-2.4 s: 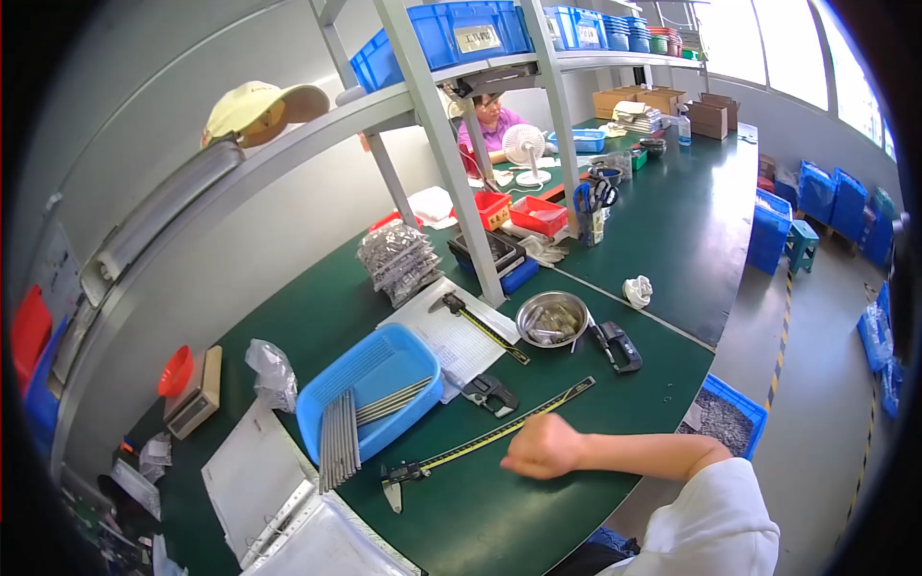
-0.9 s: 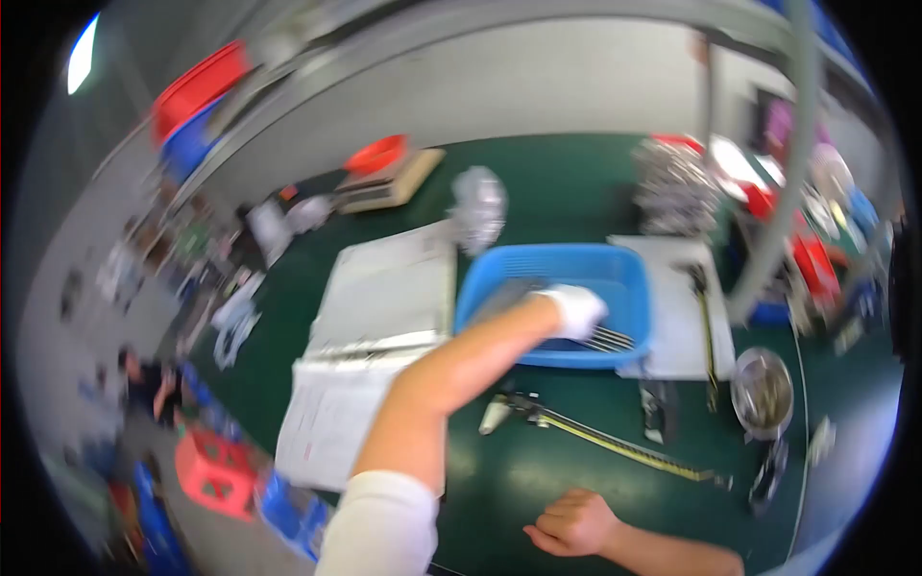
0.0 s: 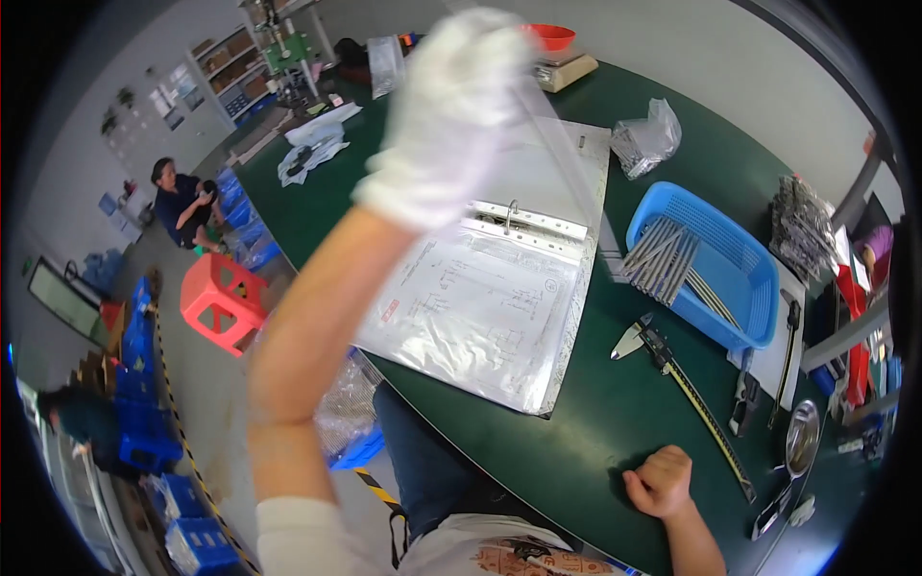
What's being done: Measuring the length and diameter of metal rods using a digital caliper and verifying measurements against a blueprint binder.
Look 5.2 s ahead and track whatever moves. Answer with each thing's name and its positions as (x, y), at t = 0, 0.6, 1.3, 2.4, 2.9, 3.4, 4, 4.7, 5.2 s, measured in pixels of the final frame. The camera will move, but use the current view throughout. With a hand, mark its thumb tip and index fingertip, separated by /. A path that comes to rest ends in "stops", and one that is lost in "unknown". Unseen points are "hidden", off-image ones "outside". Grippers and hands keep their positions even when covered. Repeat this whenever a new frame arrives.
long metal rod: (555, 151) (364, 263) (429, 456) (432, 455) (469, 410) (465, 424) (410, 490) (379, 505) (401, 475)
shorter digital caliper: (789, 343) (789, 343) (789, 343) (789, 343) hidden hidden (729, 377) (617, 421) (607, 423)
left hand: (523, 60)/(529, 70) (429, 299)/(432, 306) (485, 472)/(488, 477) (482, 446)/(502, 449) (552, 427)/(567, 436) (535, 426)/(556, 437) (470, 488)/(485, 488) (429, 503)/(456, 513) (434, 465)/(458, 492)
right hand: (625, 476)/(643, 486) (643, 468)/(655, 484) (583, 485)/(585, 476) (745, 349)/(751, 342) unknown

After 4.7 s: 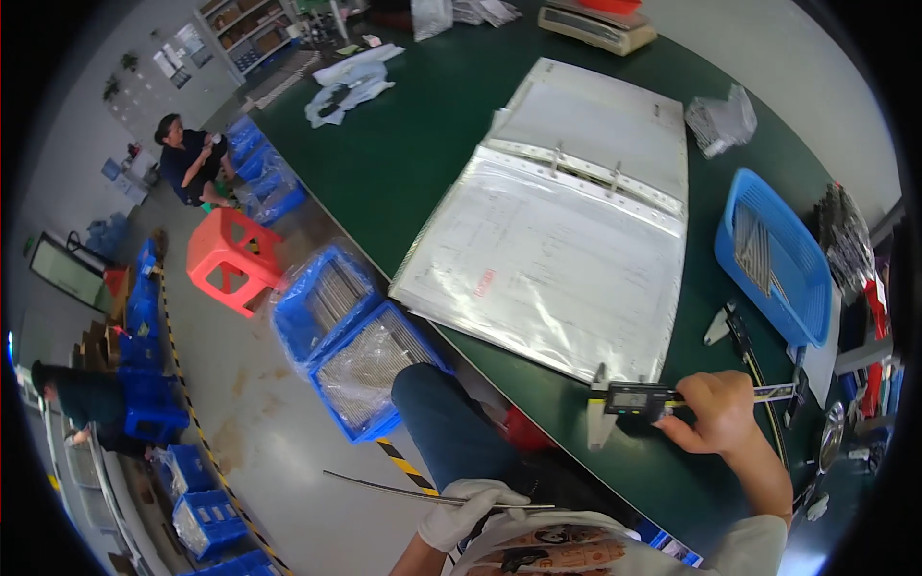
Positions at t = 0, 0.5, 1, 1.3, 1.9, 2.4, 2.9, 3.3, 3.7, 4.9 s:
long metal rod: (436, 498) (470, 466) (460, 473) (456, 468) (437, 472) (468, 467) (510, 436) (518, 439) hidden (463, 432)
shorter digital caliper: (684, 399) (693, 392) (690, 387) (693, 389) (684, 395) (696, 385) stops
left hand: (496, 493)/(522, 501) (508, 453)/(530, 480) (490, 449)/(528, 477) (472, 436)/(510, 477) (466, 446)/(496, 466) (513, 448)/(535, 466) (574, 436)/(575, 458) (580, 438)/(581, 455) (563, 425)/(560, 446) (505, 398)/(529, 417)
right hand: (654, 417)/(685, 395) (654, 409)/(678, 388) (650, 404)/(675, 388) (648, 408)/(676, 388) (652, 413)/(670, 389) (652, 399)/(679, 385) (646, 396)/(672, 387) (651, 392)/(678, 386) (632, 386)/(657, 377) (678, 401)/(699, 380)

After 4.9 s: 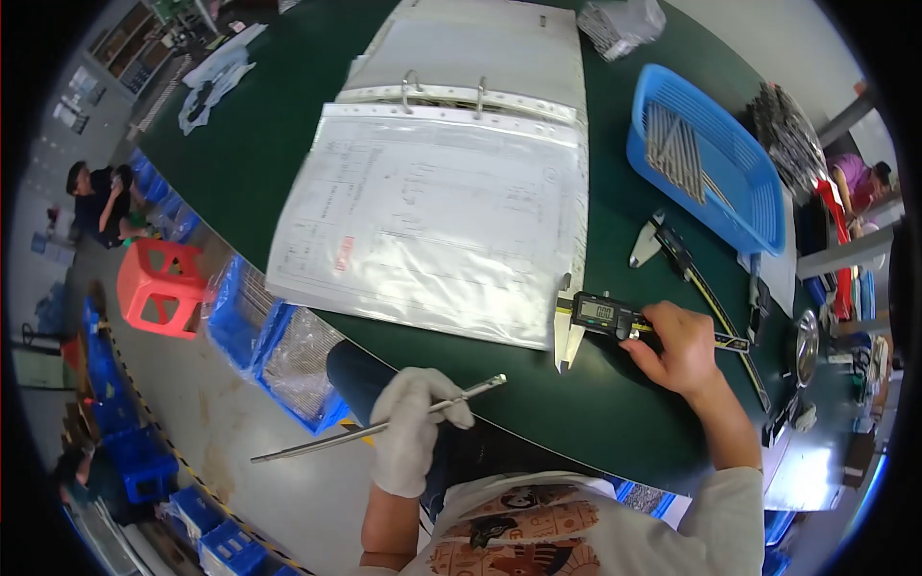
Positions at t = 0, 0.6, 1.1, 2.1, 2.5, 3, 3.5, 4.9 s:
long metal rod: (380, 426) (399, 453) (400, 462) (411, 480) (413, 476) (403, 462) (409, 447) (407, 433)
shorter digital caliper: (645, 325) (637, 402) (639, 407) (646, 423) (642, 420) (620, 406) (630, 372) (627, 371)
left hand: (416, 382)/(449, 396) (447, 408)/(465, 420) (446, 427)/(465, 438) (466, 458)/(485, 471) (456, 455)/(480, 467) (460, 430)/(480, 442) (465, 404)/(489, 396) (440, 390)/(459, 401)
right hand: (625, 346)/(647, 320) (624, 423)/(645, 383) (624, 430)/(636, 380) (625, 442)/(660, 409) (619, 438)/(659, 407) (598, 429)/(631, 398) (604, 395)/(635, 373) (596, 396)/(644, 377)

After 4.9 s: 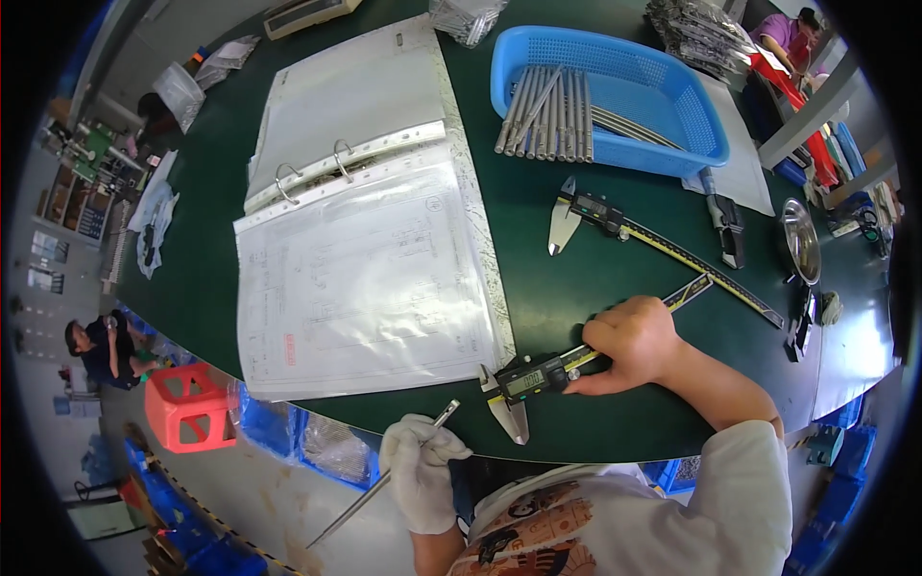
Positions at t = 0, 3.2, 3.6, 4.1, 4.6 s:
long metal rod: (386, 478) (383, 478) (381, 492) (386, 492) (388, 499)
shorter digital caliper: (594, 348) (602, 350) (596, 361) (608, 366) (601, 398)
left hand: (401, 434)/(427, 436) (419, 441)/(456, 467) (435, 463)/(437, 466) (433, 457)/(446, 456) (444, 460)/(451, 460)
right hand: (570, 385)/(615, 349) (580, 385)/(617, 349) (576, 389)/(615, 355) (588, 395)/(610, 352) (594, 416)/(586, 376)

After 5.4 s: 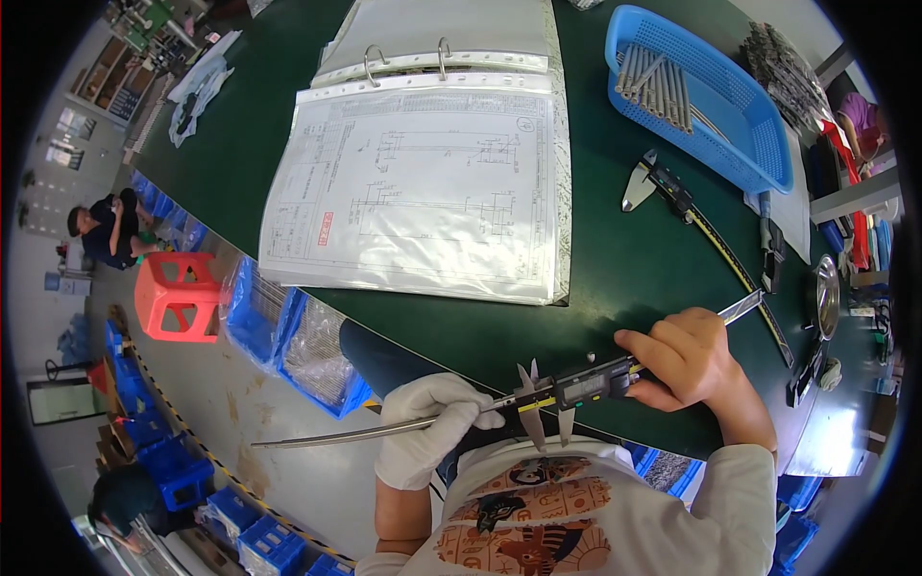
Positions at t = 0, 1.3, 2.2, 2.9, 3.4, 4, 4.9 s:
left hand: (466, 402)/(477, 402) (480, 402)/(477, 403) (485, 411)/(480, 409) (478, 407)/(474, 408) (470, 403)/(468, 403) (477, 410)/(474, 410) (483, 419)/(479, 415)
right hand: (622, 386)/(628, 338) (621, 382)/(627, 338) (619, 388)/(649, 356) (616, 391)/(641, 351) (628, 382)/(637, 350) (621, 387)/(636, 348) (621, 391)/(653, 360)

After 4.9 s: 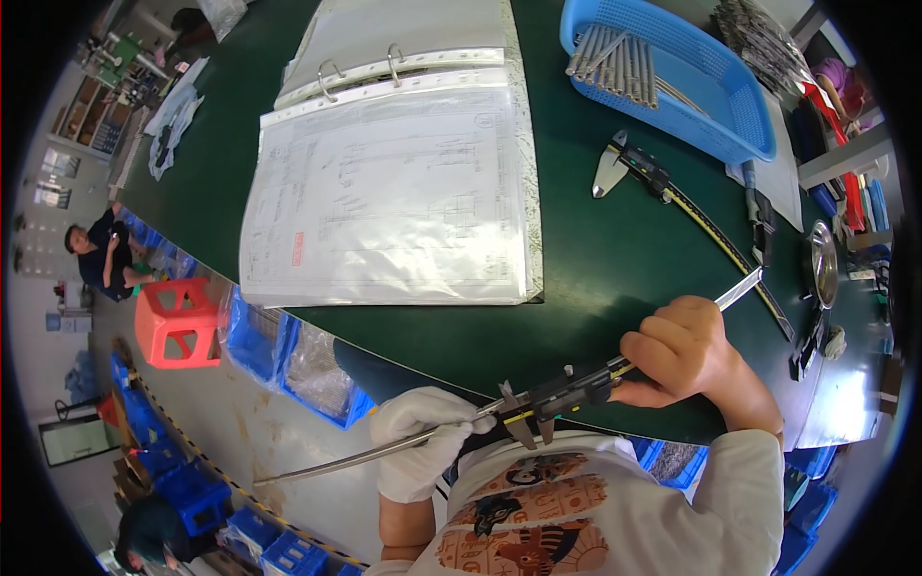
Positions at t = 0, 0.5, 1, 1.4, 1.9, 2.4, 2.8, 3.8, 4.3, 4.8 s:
long metal rod: (382, 452) (380, 452) (374, 451) (376, 457) (378, 459) (379, 460) (380, 457) (376, 455) (362, 435) (369, 408)
shorter digital caliper: (630, 363) (624, 362) (623, 361) (626, 365) (627, 365) (627, 365) (627, 364) (626, 361) (642, 331) (656, 320)
right hand: (607, 384)/(638, 350) (607, 381)/(628, 346) (616, 377)/(621, 341) (606, 385)/(626, 343) (610, 383)/(634, 349) (608, 385)/(639, 351) (609, 382)/(638, 351) (608, 378)/(633, 347) (610, 357)/(664, 332) (616, 354)/(672, 321)

